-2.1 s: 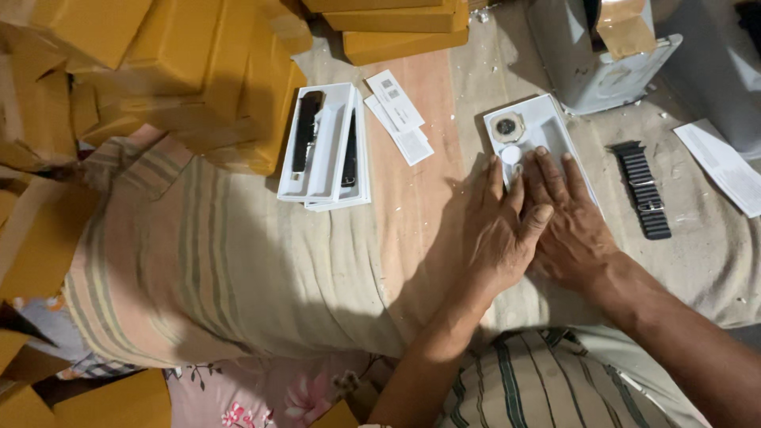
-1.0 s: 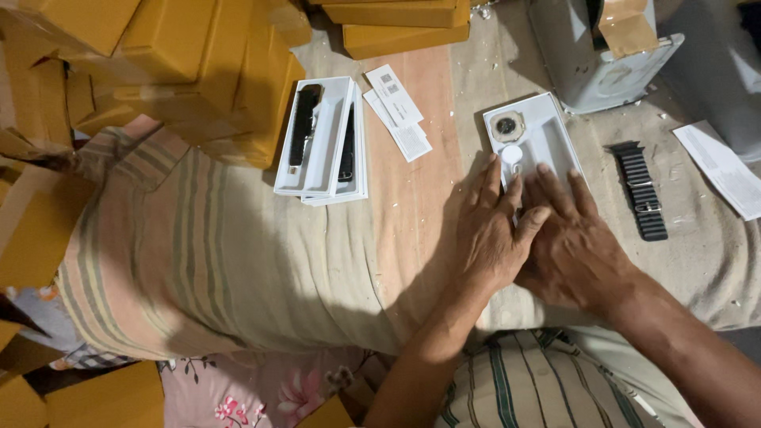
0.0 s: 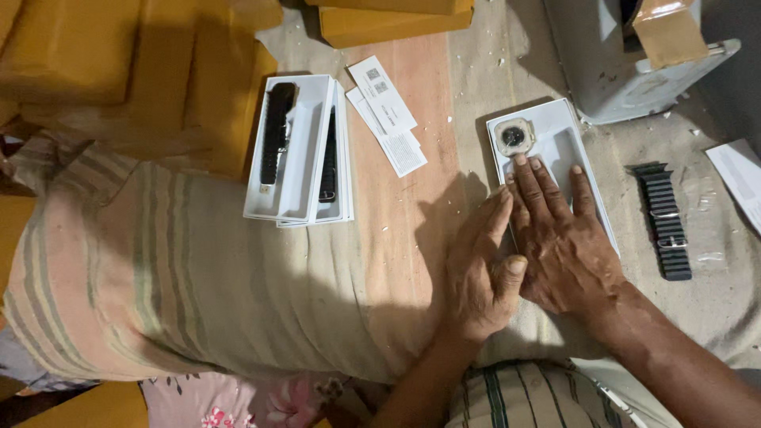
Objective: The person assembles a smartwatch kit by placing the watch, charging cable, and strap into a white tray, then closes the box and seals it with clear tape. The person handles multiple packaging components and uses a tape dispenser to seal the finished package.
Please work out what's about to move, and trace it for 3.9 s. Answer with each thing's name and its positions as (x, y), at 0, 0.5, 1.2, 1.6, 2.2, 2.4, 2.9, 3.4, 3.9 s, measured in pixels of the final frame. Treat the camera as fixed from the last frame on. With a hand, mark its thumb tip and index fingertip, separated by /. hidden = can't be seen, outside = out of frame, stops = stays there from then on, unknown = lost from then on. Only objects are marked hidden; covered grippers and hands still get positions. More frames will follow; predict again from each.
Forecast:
left hand: (518, 258)/(501, 197) (542, 263)/(520, 195) (546, 258)/(528, 199) (544, 258)/(531, 201) (567, 235)/(567, 207) (709, 159)/(666, 193) outside outside outside
right hand: (504, 259)/(509, 174) (513, 259)/(514, 194) (514, 273)/(526, 215) (514, 273)/(525, 210) outside outside outside outside outside

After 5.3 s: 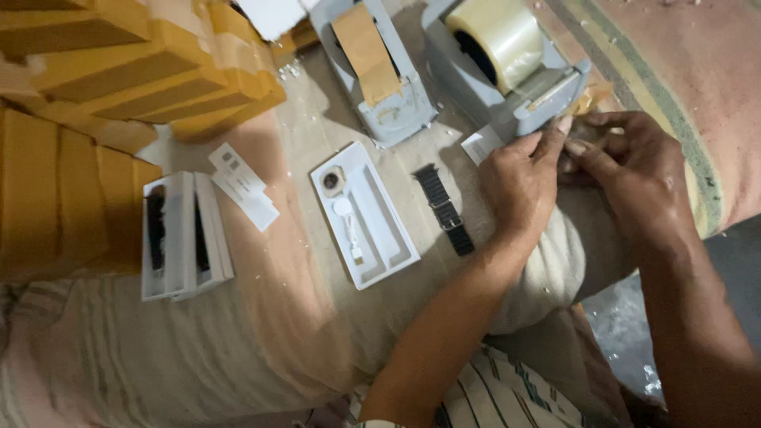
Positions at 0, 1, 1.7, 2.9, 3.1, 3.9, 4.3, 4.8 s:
white tray with smartwatch and charger: (363, 215) (363, 215) (363, 215) (363, 215) (363, 215) (363, 203) (388, 225) (382, 224)
piece of clear tape: (571, 152) (503, 255) (575, 225) (588, 218) (571, 219) (380, 217) (438, 201) (410, 218)
white folded paper leaflet: (480, 146) (480, 146) (480, 146) (487, 162) (484, 180) stops
left hand: (564, 124)/(554, 138) (489, 292)/(493, 254) (503, 278)/(472, 228) (543, 258)/(528, 187) (542, 278)/(521, 224) (351, 243)/(318, 205) (381, 261)/(343, 223) (445, 284)/(351, 225)
right hand: (577, 145)/(589, 124) (539, 266)/(550, 221) (585, 212)/(582, 167) (609, 215)/(592, 192) (584, 217)/(569, 187) (402, 233)/(408, 190) (461, 216)/(461, 179) (424, 202)/(422, 173)

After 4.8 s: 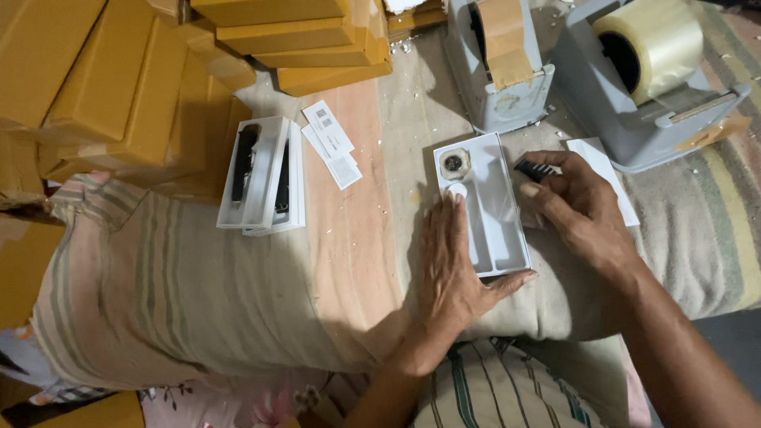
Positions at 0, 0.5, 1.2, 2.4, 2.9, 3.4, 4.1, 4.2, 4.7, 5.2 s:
white tray with smartwatch and charger: (480, 204) (470, 194) (480, 199) (476, 202) (469, 199) stops
piece of clear tape: (508, 204) (505, 191) (503, 200) (496, 211) (495, 204) (493, 204) (490, 197) (494, 195) hidden hidden
left hand: (530, 277)/(453, 197) (507, 266)/(443, 185) (510, 276)/(449, 189) (497, 277)/(445, 198) (502, 278)/(445, 197) (501, 278)/(447, 199) (523, 289)/(481, 201) (520, 289)/(480, 208) (533, 285)/(475, 218) (528, 279)/(467, 216)
right hand: (531, 191)/(530, 164) (526, 175)/(529, 149) (519, 181)/(527, 154) (500, 204)/(517, 161) (499, 195)/(519, 147) (493, 198)/(515, 151) (497, 189)/(518, 152) (505, 180)/(521, 150) (507, 179)/(518, 146) (502, 179)/(511, 137)

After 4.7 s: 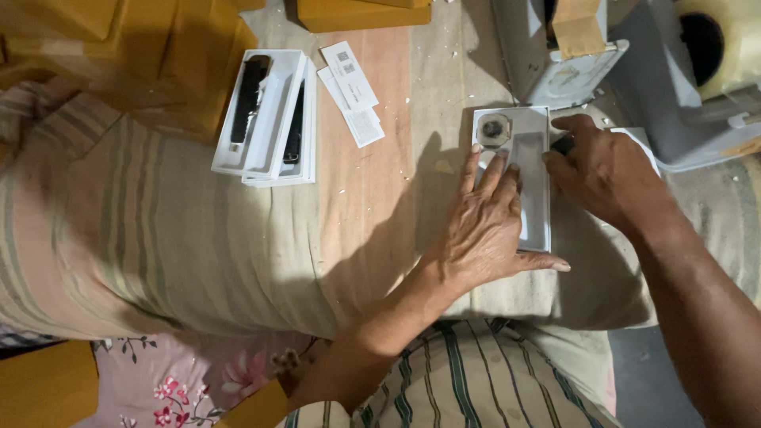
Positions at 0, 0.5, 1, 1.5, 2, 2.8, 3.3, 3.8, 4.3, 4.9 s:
left hand: (564, 271)/(505, 195) (561, 265)/(499, 192) (564, 270)/(503, 222) (570, 282)/(503, 235) (565, 257)/(510, 186) (548, 199)/(516, 193) (520, 197)/(521, 199) (520, 193)/(520, 193) (526, 181)/(516, 195) (517, 178)/(511, 179)
right hand: (548, 158)/(564, 124) (539, 158)/(554, 115) (534, 165)/(548, 117) (532, 168)/(552, 119) (532, 163)/(549, 116) (534, 139)/(550, 132) (538, 137)/(553, 139) (555, 116)/(585, 116) (531, 216)/(551, 192) (541, 218)/(556, 197)

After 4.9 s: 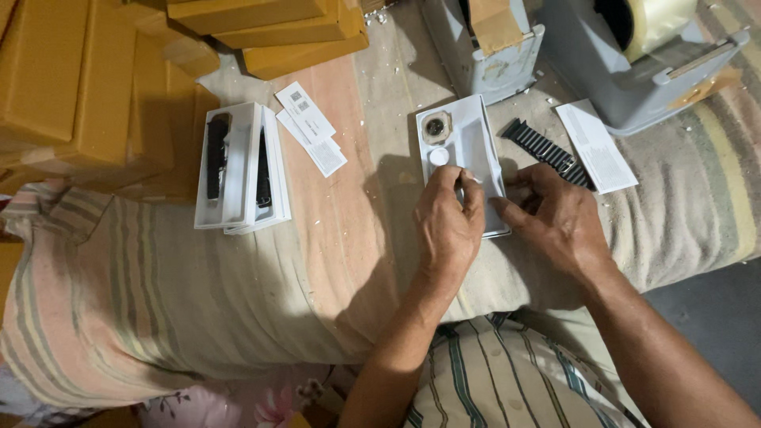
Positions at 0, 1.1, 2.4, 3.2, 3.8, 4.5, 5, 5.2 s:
left hand: (469, 176)/(465, 177) (465, 173)/(462, 169) (469, 174)/(466, 172) (470, 179)/(469, 172) (463, 180)/(455, 163) (459, 178)/(451, 160) (454, 176)/(445, 161) (453, 175)/(445, 161)
right hand: (506, 207)/(518, 183) (677, 116)/(711, 81) (685, 117)/outside (650, 93)/(675, 96) (598, 200)/(623, 168) (500, 206)/(498, 188) (502, 205)/(497, 188) (541, 182)/(545, 161)

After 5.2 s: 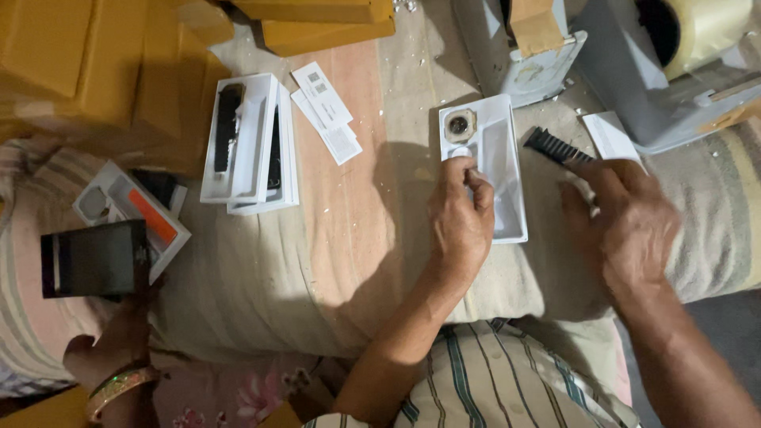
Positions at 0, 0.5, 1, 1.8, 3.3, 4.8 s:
black ribbed watch strap: (570, 156) (570, 158) (515, 175) (495, 181) (495, 179) (516, 181)
left hand: (475, 177)/(470, 161) (479, 176)/(475, 166) (476, 175)/(470, 157) (480, 177)/(468, 156) (506, 205)/(496, 174) (530, 197)/(518, 153)
right hand: (565, 193)/(571, 172) (583, 161)/(592, 151) (517, 174)/(532, 171) (505, 181)/(513, 176) (525, 195)/(531, 169) outside

